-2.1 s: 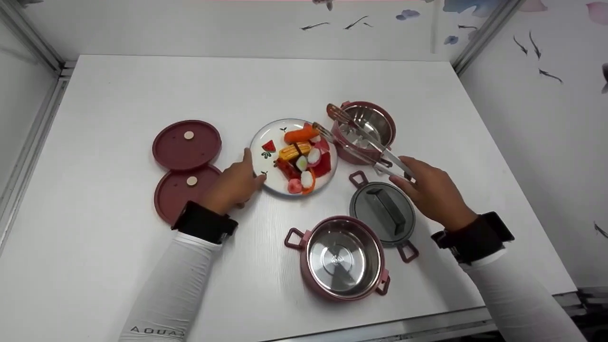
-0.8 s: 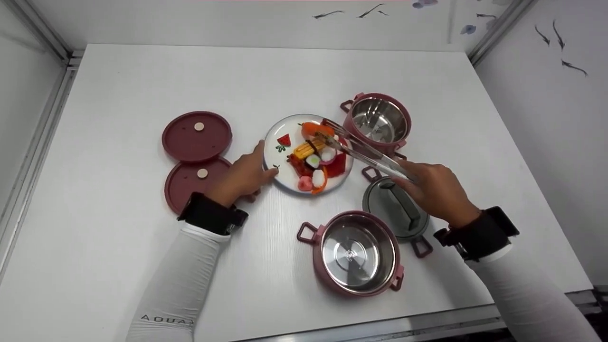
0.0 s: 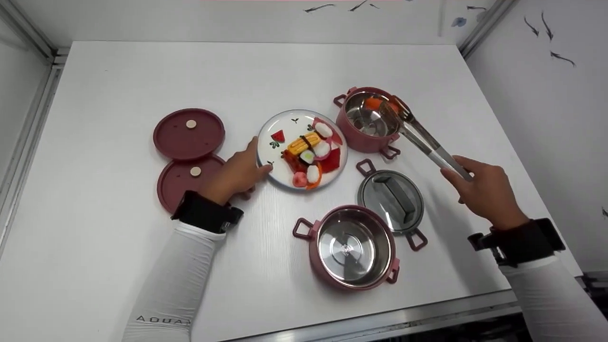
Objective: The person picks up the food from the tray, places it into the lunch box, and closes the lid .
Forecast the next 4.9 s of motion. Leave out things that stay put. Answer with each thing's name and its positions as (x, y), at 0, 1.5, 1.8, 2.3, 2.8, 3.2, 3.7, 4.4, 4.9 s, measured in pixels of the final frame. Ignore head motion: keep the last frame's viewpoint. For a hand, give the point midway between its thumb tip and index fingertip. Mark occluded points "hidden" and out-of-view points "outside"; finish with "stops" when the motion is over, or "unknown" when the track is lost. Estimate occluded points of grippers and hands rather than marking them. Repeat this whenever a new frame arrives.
metal tongs: (428, 144) (363, 152) (360, 151) (364, 152) (362, 153) (369, 145) (406, 134) (405, 135) (369, 169)
orange toy carrot: (380, 105) (367, 110) stops
pink and white toy sushi: (324, 129) (324, 129) (324, 129) (328, 131) (326, 130) (329, 115) (372, 102) (357, 124) (357, 124)
right hand: (446, 169) (389, 170) (385, 170) (389, 171) (385, 172) (396, 167) (430, 160) (426, 165) (401, 191)

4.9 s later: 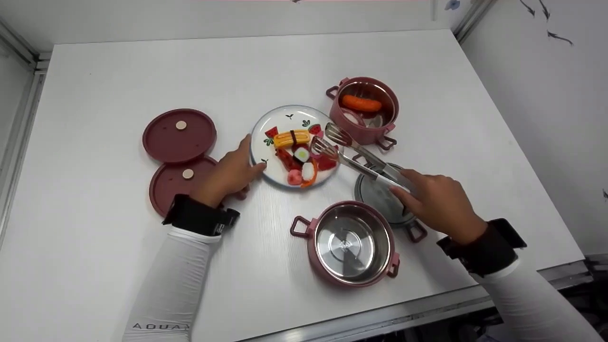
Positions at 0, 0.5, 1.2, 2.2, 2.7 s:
metal tongs: (366, 163) (363, 164) (368, 159) (413, 137) (400, 136)
pink and white toy sushi: (318, 146) (318, 146) (322, 136) (371, 107) (370, 118)
right hand: (399, 184) (393, 184) (399, 180) (436, 159) (425, 162)

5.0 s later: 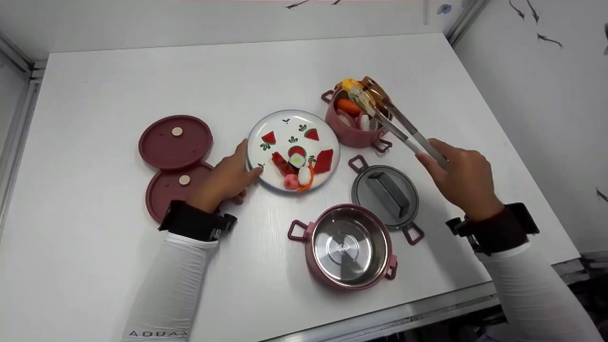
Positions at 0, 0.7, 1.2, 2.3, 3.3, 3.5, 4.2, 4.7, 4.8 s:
metal tongs: (400, 126) (398, 132) (346, 171) (324, 172) (365, 181) (393, 212) (409, 244) (390, 198) (381, 190)
yellow toy egg sushi: (357, 93) (353, 111) stops
reddish-brown toy meat piece: (282, 163) (282, 163) (282, 163) (282, 162) (319, 152) (344, 178) (334, 231) stops
right hand: (425, 152) (422, 156) (375, 186) (354, 185) (401, 203) (426, 239) (444, 265) (422, 216) (414, 208)

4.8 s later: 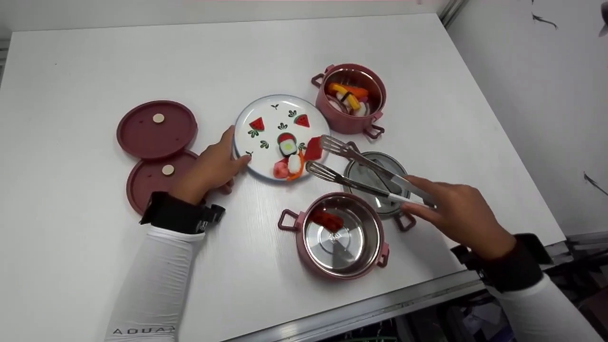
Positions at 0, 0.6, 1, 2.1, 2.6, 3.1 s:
metal tongs: (373, 178) (354, 174) (351, 173) (341, 165) (345, 163) (349, 165)
orange and white toy shrimp sushi: (295, 165) (295, 165) (295, 165) (293, 155) (297, 149) (302, 150)
right hand: (407, 195) (386, 185) (384, 183) (374, 176) (375, 176) (382, 179)

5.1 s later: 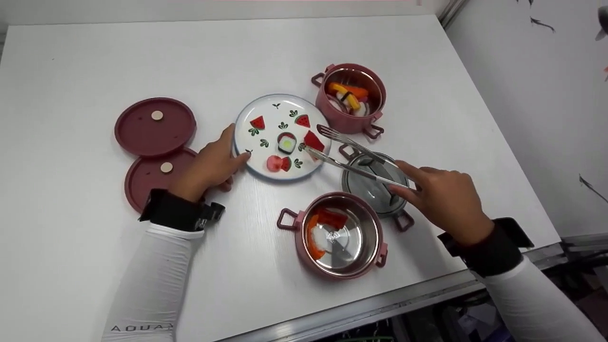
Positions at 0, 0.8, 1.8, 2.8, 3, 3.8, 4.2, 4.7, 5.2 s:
metal tongs: (363, 162) (356, 161) (391, 187) (403, 239) (393, 218) (337, 160) (332, 159) (336, 160) (375, 194)
red toy tuna slice: (313, 144) (312, 144) (338, 154) (332, 233) stops
toy cucumber maki roll: (286, 144) (286, 144) (286, 144) (286, 144) (286, 144) (286, 144) (286, 144) (290, 144) (319, 171)
right hand: (397, 178) (387, 178) (425, 211) (439, 261) (425, 239) (370, 176) (365, 172) (366, 175) (409, 213)

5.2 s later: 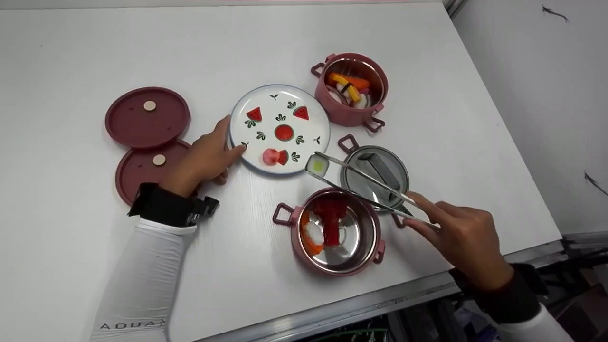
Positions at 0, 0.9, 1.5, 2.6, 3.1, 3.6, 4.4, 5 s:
metal tongs: (374, 190) (385, 224) (352, 179) (331, 168) (376, 191) (396, 227) (443, 88) (424, 92)
toy cucumber maki roll: (317, 165) (315, 215) stops
round pink toy food: (271, 157) (271, 157) (271, 157) (275, 157) (314, 169) (330, 207) (329, 212) (329, 212)
right hand: (409, 210) (420, 239) (388, 196) (365, 179) (414, 210) (435, 244) (454, 124) (437, 116)

